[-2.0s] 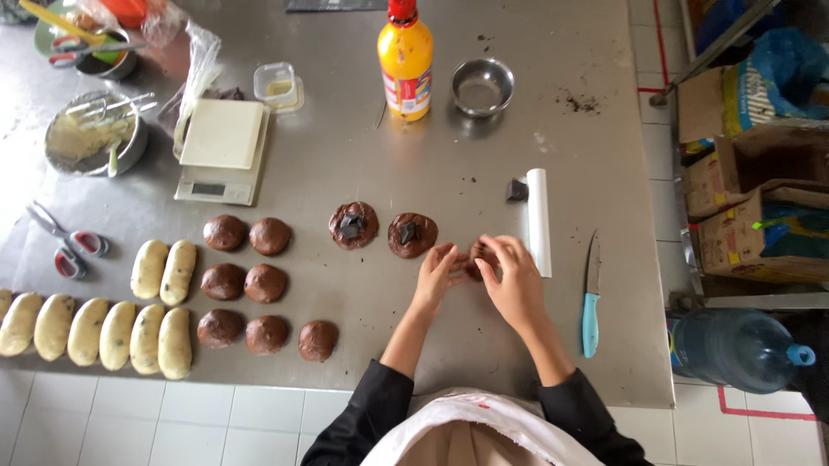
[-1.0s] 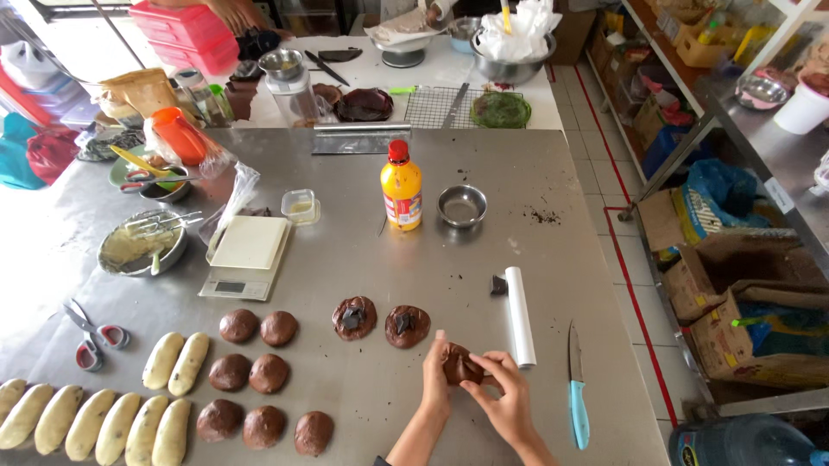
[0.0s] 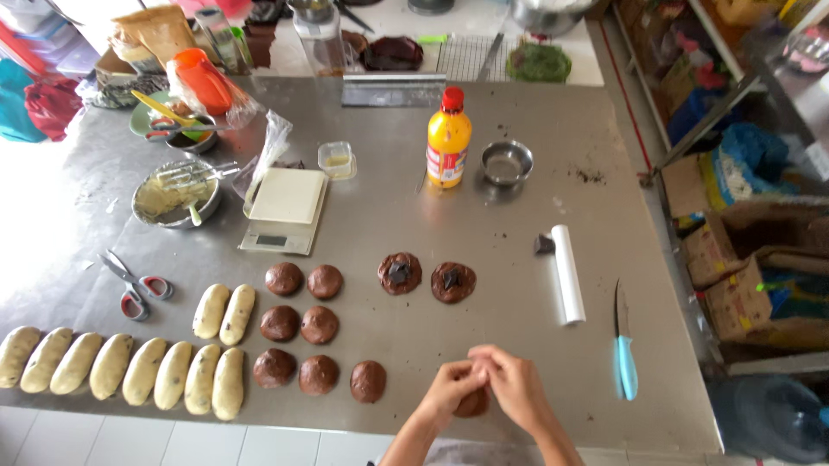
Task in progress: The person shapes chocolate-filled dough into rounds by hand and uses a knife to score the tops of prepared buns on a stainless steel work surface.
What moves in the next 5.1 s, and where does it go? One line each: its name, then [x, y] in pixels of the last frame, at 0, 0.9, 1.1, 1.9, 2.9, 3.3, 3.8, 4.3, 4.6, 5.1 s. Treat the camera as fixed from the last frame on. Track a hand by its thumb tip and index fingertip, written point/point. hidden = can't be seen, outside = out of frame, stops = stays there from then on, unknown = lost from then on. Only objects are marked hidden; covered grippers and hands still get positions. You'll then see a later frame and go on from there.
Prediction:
chocolate-filled brown dough piece: [471, 397] [476, 335] [487, 337] [500, 343] [488, 313] [466, 314] [455, 318] [456, 312] [450, 317] [362, 325]
left hand: [484, 369]/[488, 372] [459, 308]/[461, 287] [448, 307]/[472, 290] [460, 301]/[472, 279] [461, 303]/[464, 266] [421, 280]/[442, 261] [438, 272]/[463, 249] [431, 271]/[461, 247] [424, 289]/[451, 262] [283, 351]/[278, 334]
right hand: [482, 363]/[474, 352] [497, 323]/[480, 302] [484, 327]/[474, 312] [493, 343]/[490, 312] [511, 302]/[480, 290] [487, 302]/[464, 283] [508, 285]/[468, 268] [488, 290]/[456, 287] [447, 335]/[434, 299] [352, 347]/[349, 309]

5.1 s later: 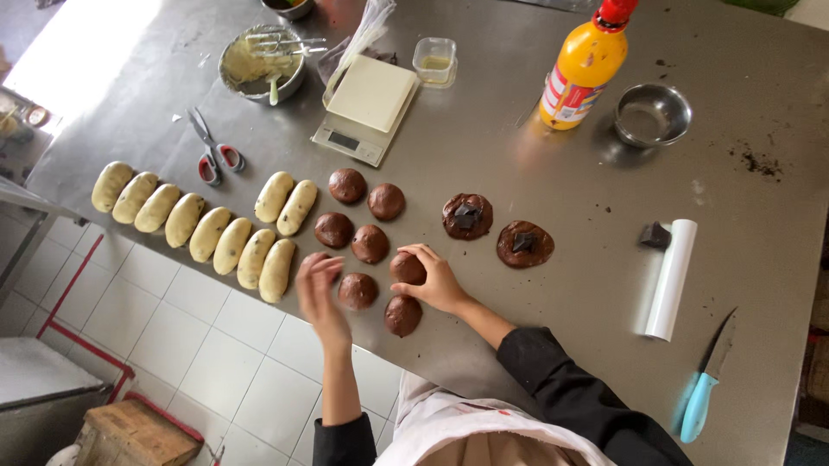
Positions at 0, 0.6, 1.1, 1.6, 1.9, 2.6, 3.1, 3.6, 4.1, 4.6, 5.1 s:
chocolate-filled brown dough piece: [525, 243] [525, 243] [538, 250] [546, 245] [556, 251] [553, 275] [562, 285] [532, 299] [540, 306] [534, 305] [548, 322]
left hand: [326, 272]/[325, 253] [481, 267]/[479, 250] [532, 244]/[519, 247] [505, 236]/[507, 231] [533, 237]/[534, 227] [523, 238]/[538, 255] [530, 264]/[549, 244] [519, 274]/[524, 250] [508, 262]/[540, 243] [474, 236]/[512, 211] [517, 270]/[543, 239]
right hand: [393, 286]/[399, 247] [549, 238]/[560, 225] [542, 243]/[542, 235] [542, 239]/[549, 233] [567, 254]/[566, 249] [561, 292]/[566, 264] [546, 292]/[548, 264] [575, 269]/[568, 244] [575, 286]/[548, 255] [498, 310]/[528, 277] [542, 351]/[548, 273]

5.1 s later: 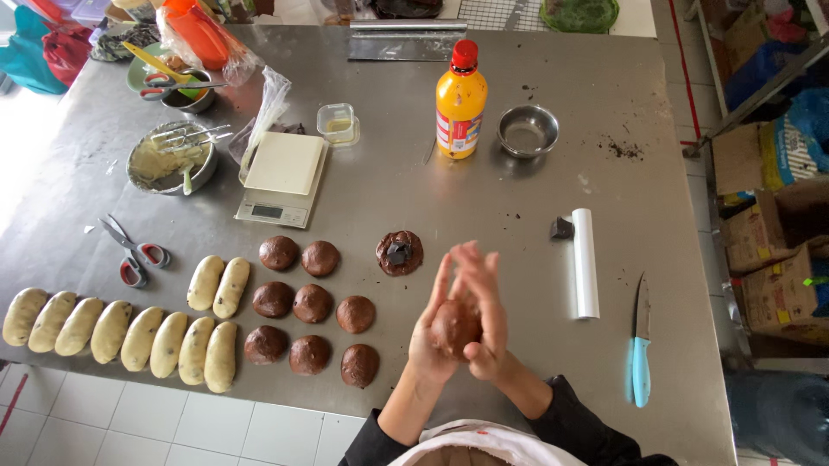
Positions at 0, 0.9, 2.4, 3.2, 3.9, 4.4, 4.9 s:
chocolate-filled brown dough piece: [455, 328] [437, 331] [386, 289] [395, 302] [413, 322] [423, 328] [414, 337]
left hand: [435, 290]/[453, 257] [394, 279]/[439, 250] [297, 320]/[291, 276] [370, 280]/[361, 257] [391, 310]/[407, 314] [417, 323]/[426, 288] [402, 299]/[337, 256]
right hand: [461, 356]/[453, 285] [414, 331]/[419, 312] [408, 266]/[382, 270] [412, 275]/[382, 264] [418, 282]/[390, 265] [425, 285]/[397, 265] [437, 317]/[413, 300]

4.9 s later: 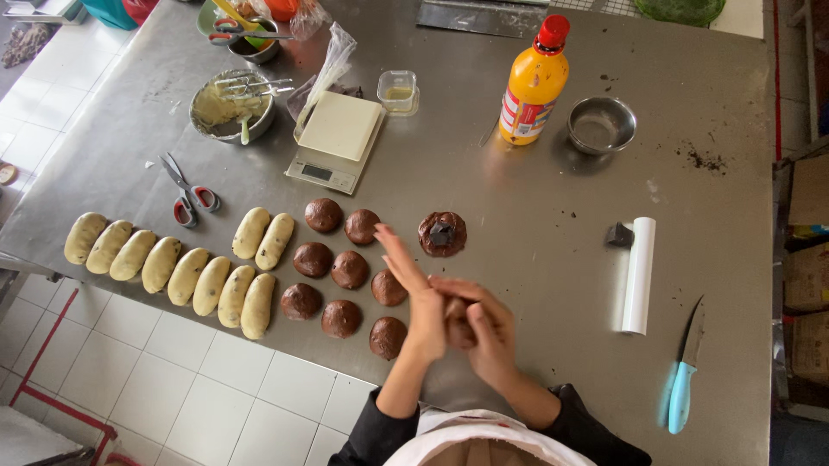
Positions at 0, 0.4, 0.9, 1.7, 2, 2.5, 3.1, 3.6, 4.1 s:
chocolate-filled brown dough piece: [459, 324] [427, 302] [432, 284] [424, 249] [400, 246] stops
chocolate-filled brown dough piece: [442, 234] [442, 234] [442, 234] [442, 234] [442, 234] [436, 235] [454, 232] [490, 257] [494, 260]
left hand: [454, 283]/[391, 229] [379, 264]/[417, 230] [438, 346]/[393, 251] [393, 264]/[350, 217] [380, 269]/[374, 247] [414, 254]/[410, 233] [445, 248]/[440, 220] [482, 261]/[467, 243] [479, 254]/[462, 243]
right hand: [480, 306]/[455, 284] [457, 294]/[436, 275] [429, 313]/[433, 260] [417, 273]/[418, 230] [408, 267]/[389, 225] [427, 224]/[426, 220] [457, 253]/[457, 218] [487, 261]/[496, 237] [480, 274]/[488, 249]

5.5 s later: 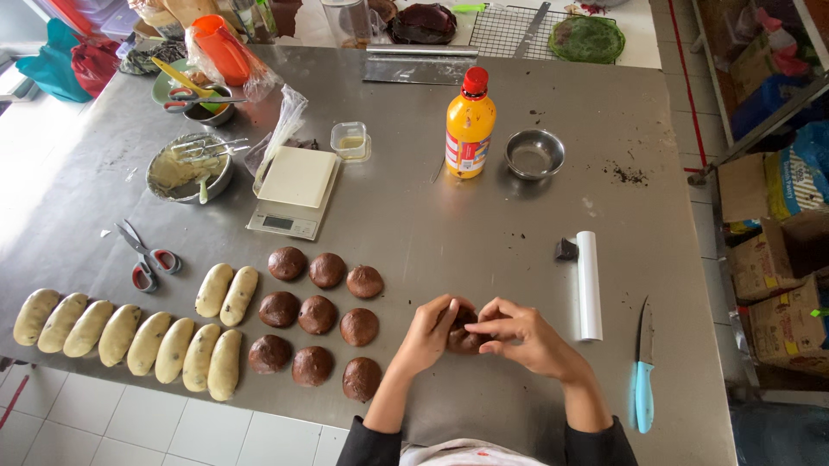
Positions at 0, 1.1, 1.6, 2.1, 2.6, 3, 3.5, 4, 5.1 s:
chocolate-filled brown dough piece: [464, 330] [461, 344] [456, 346] [457, 343] [445, 310] [431, 320] [437, 319] [441, 338] [401, 354]
left hand: [454, 303]/[470, 310] [452, 317]/[451, 281] [412, 292]/[410, 262] [419, 302]/[467, 280] [421, 283]/[453, 257] [394, 283]/[435, 253] [412, 281]/[456, 255] [394, 282]/[436, 256] [374, 326]/[399, 291]
right hand: [482, 354]/[469, 331] [466, 328]/[471, 291] [455, 342]/[454, 315] [465, 358]/[451, 311] [500, 307]/[478, 268] [439, 335]/[443, 294] [482, 319]/[443, 295] [469, 296]/[433, 320] [440, 315]/[421, 325]

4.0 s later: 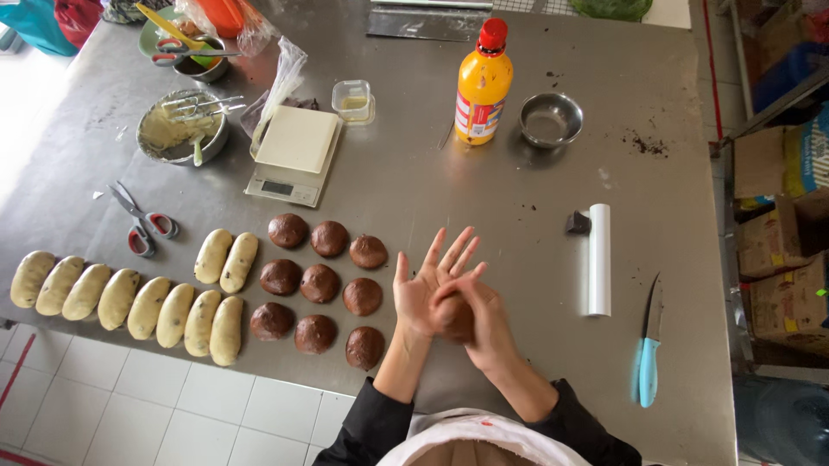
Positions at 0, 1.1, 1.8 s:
chocolate-filled brown dough piece: [453, 316] [434, 318] [434, 324]
left hand: [399, 253]/[444, 228] [377, 297]/[404, 262] [347, 333]/[370, 302]
right hand: [478, 271]/[440, 294] [445, 288]/[425, 297] [438, 309]/[427, 301]

